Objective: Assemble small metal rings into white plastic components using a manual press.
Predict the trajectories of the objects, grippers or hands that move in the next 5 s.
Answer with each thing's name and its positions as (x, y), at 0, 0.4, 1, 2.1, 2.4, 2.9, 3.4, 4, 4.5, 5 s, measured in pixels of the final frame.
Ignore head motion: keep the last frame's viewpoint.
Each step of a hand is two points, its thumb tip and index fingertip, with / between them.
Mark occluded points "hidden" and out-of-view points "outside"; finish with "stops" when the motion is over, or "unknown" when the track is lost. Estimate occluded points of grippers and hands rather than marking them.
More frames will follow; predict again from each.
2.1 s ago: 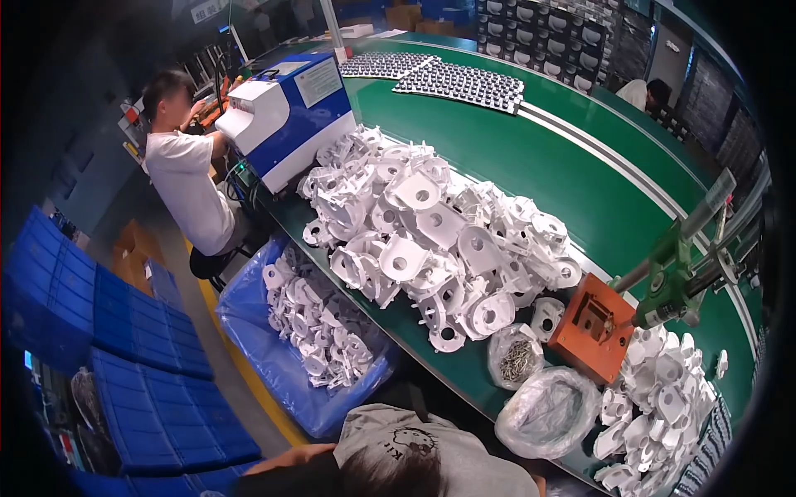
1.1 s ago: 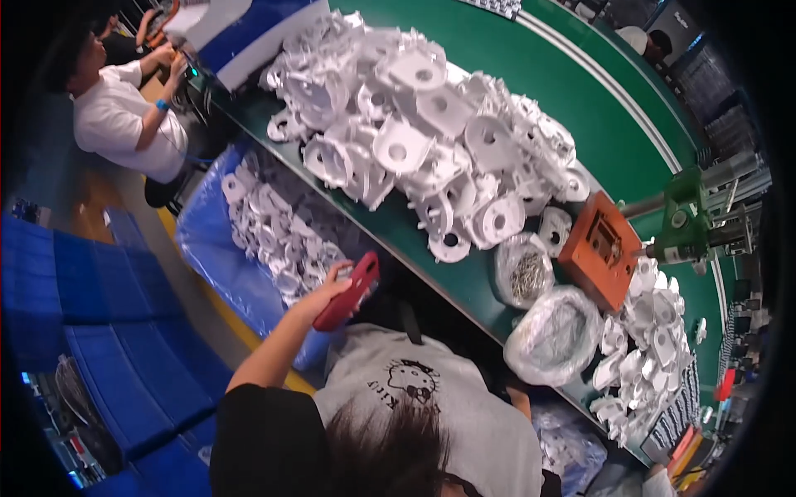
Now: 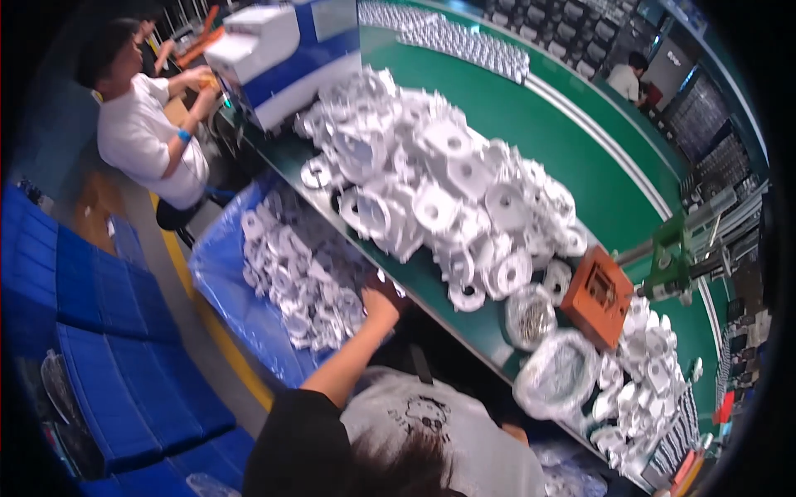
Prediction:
white plastic plate with hole: hidden hidden hidden hidden (421, 206) (410, 192) (470, 254) (529, 344) (533, 353) (553, 365)
white plastic cover with tube socket: hidden hidden hidden hidden (657, 373) (666, 372) (639, 375) (526, 359) (545, 358) (569, 362)
left hand: (401, 289)/(384, 269) (398, 270)/(390, 259) (361, 274)/(354, 275) (437, 249)/(451, 221) (429, 226)/(426, 190) (414, 196)/(420, 179) (451, 254)/(464, 223) (525, 344)/(539, 323) (525, 348)/(544, 339) (535, 372)/(555, 342)
right hand: (499, 432)/(499, 428) (496, 430)/(496, 423) (502, 436)/(503, 437) (639, 393)/(650, 386) (642, 387)/(660, 369) (663, 383)/(670, 370) (638, 391)/(644, 372) (533, 345)/(525, 324) (550, 344)/(534, 330) (584, 349)/(570, 334)

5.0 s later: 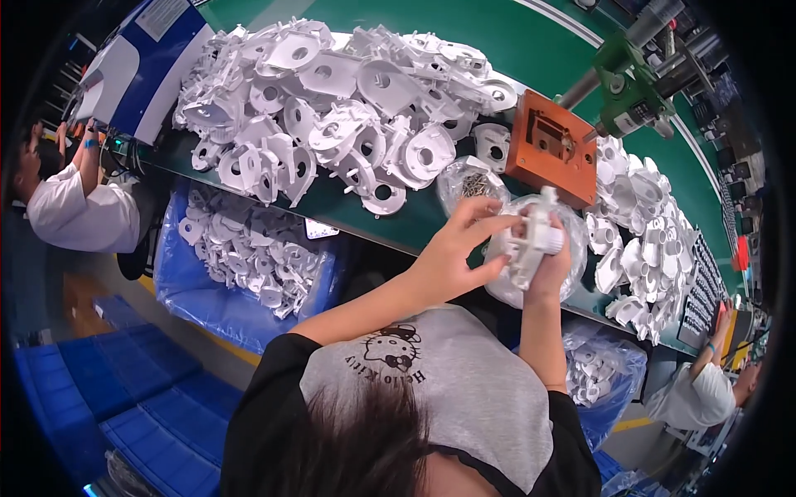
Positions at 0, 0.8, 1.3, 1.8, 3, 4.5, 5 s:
white plastic plate with hole: (520, 246) (494, 246) (550, 160) (551, 147) stops
white plastic cover with tube socket: (539, 237) (508, 235) (558, 155) (557, 141) stops
left hand: (498, 262)/(508, 218) (489, 213)/(484, 215) (558, 135)/(548, 133) (548, 125)/(553, 117) (538, 153)/(546, 142) stops
right hand: (555, 217)/(531, 203) (522, 251)/(530, 231) (520, 240)/(525, 232) (520, 240)/(525, 233) (572, 171)/(575, 164) (519, 255)/(520, 245) (584, 153)/(586, 151)

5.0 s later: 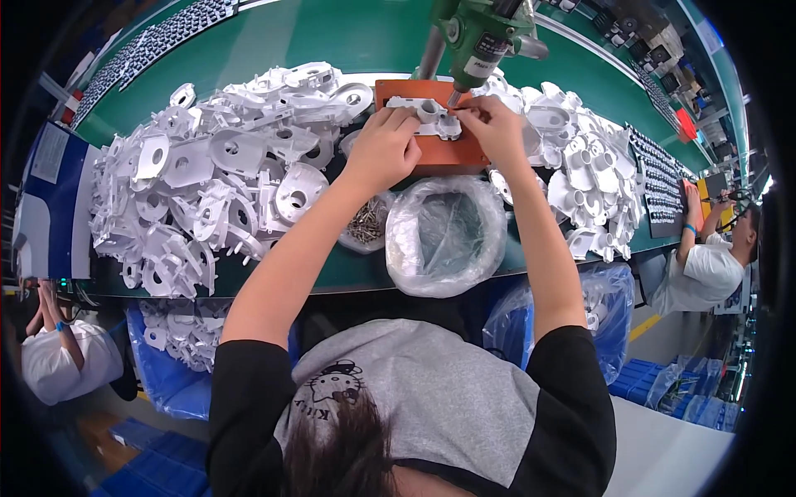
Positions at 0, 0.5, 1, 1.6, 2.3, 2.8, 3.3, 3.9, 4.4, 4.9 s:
white plastic plate with hole: (420, 122) (415, 119) (418, 121) (419, 119) (422, 118) (418, 120) (413, 117) (433, 113) (447, 111) (350, 4)
white plastic cover with tube socket: (425, 114) (421, 112) (423, 113) (423, 113) (424, 111) (422, 112) (417, 110) (438, 107) (453, 104) outside
metal press lever with red knob: hidden hidden hidden hidden hidden hidden outside (564, 134) outside (531, 14)
small black ring: (451, 112) (441, 114) (440, 115) (440, 115) (440, 115) (440, 115) (440, 115) (440, 115) (453, 110) (434, 69)
left hand: (410, 138)/(415, 122) (409, 138)/(414, 122) (409, 138)/(414, 122) (408, 139)/(413, 121) (409, 140)/(414, 123) (410, 139)/(416, 123) (409, 144)/(414, 129) (405, 142)/(410, 126) (416, 120)/(417, 96) (334, 40)/(330, 28)
right hand: (461, 113)/(464, 110) (446, 118)/(447, 112) (480, 103)/(478, 94) (443, 104)/(449, 104) (450, 130)/(447, 113) (500, 117)/(495, 98) outside (605, 250)/(577, 262) outside (496, 93)/(496, 84)

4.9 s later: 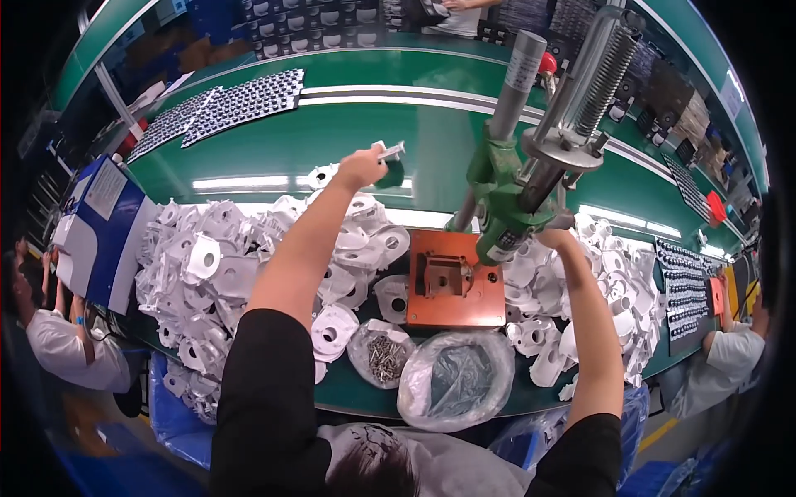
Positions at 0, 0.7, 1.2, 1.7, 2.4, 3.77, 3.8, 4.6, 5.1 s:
white plastic plate with hole: (388, 154) (406, 182) stops
white plastic cover with tube socket: (392, 150) (407, 178) stops
white plastic plate with hole: (323, 176) (356, 145) (414, 347) (416, 377) (443, 269) stops
white plastic cover with tube socket: hidden (561, 201) (428, 353) (423, 380) (448, 266) stops
small black ring: (455, 246) (419, 184) stops
left hand: (377, 168)/(374, 154) (353, 123)/(354, 122) (385, 316)/(429, 315) (372, 356)/(406, 332) (434, 277)/(437, 271) (445, 292)/(442, 283) (444, 291)/(442, 283) (434, 284)/(442, 278) (435, 286)/(442, 280)
right hand: (527, 222)/(528, 212) (568, 205)/(572, 199) (442, 388)/(462, 347) (409, 412)/(431, 368) (430, 391)/(431, 377) (472, 267)/(476, 260) (471, 270)/(474, 262) (387, 362)/(383, 351) (394, 353)/(388, 346)

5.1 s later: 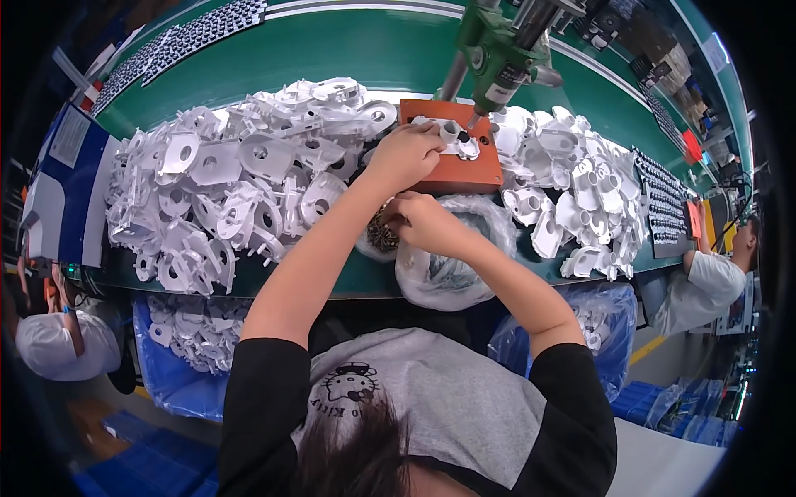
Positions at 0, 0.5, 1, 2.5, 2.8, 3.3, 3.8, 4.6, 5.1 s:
white plastic plate with hole: (444, 140) (447, 137) (452, 135) (446, 116) (471, 107) (505, 124) (503, 132) (407, 36) (407, 36)
white plastic cover with tube socket: (448, 134) (451, 131) (455, 129) (449, 110) (475, 101) (509, 119) (508, 127) (409, 32) (409, 32)
white plastic cover with tube socket: hidden hidden hidden hidden hidden hidden hidden (560, 142) (572, 124)
metal press lever with red knob: (546, 47) (546, 47) (546, 47) (535, 14) (628, 63) (613, 142) (649, 107) (548, 40) (548, 40)
small metal pin: hidden (441, 187) (472, 125) hidden hidden hidden hidden hidden hidden
left hand: (432, 151)/(438, 147) (433, 151)/(439, 146) (434, 152)/(438, 146) (435, 165)/(433, 153) (443, 157)/(442, 148) (433, 157)/(433, 148) (434, 146)/(430, 115) (393, 96)/(382, 77) (374, 140)/(364, 114)
right hand: (395, 225)/(388, 217) (457, 188)/(447, 181) (470, 129)/(473, 128) outside (707, 78)/(689, 69) (647, 256)/(613, 243) (684, 157)/(670, 108) (558, 164)/(563, 142) (576, 140)/(579, 130)

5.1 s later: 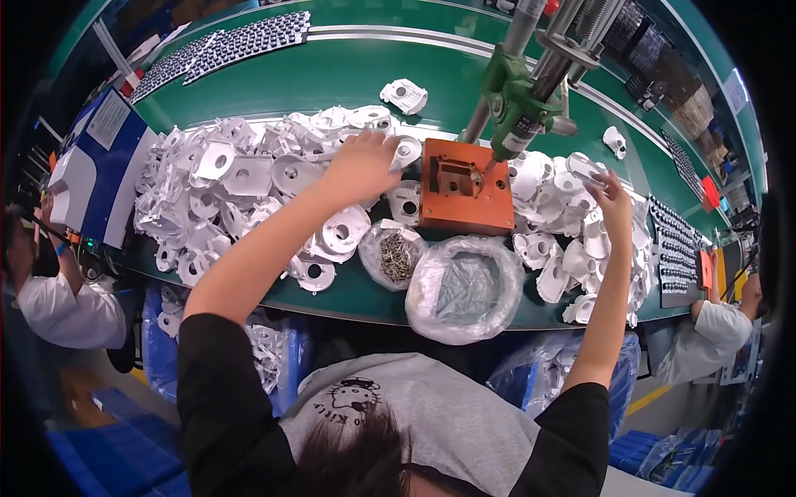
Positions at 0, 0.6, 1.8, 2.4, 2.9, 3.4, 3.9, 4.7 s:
white plastic plate with hole: (403, 152) (409, 123) (415, 249) (423, 258) (449, 232) (456, 176) stops
white plastic cover with tube socket: (587, 171) (549, 239) (437, 253) (438, 256) (458, 227) (462, 170) stops
left hand: (395, 175)/(389, 150) (415, 147)/(399, 115) (429, 227)/(438, 201) (424, 224)/(430, 219) (437, 202)/(426, 201) (451, 148)/(439, 141) (447, 176)/(446, 164) (454, 196)/(450, 173)
right hand: (589, 187)/(593, 177) (578, 241)/(560, 238) (442, 268)/(431, 194) (441, 246)/(435, 226) (492, 232)/(484, 224) (431, 280)/(438, 264) (458, 260)/(463, 256) (480, 175)/(493, 161)

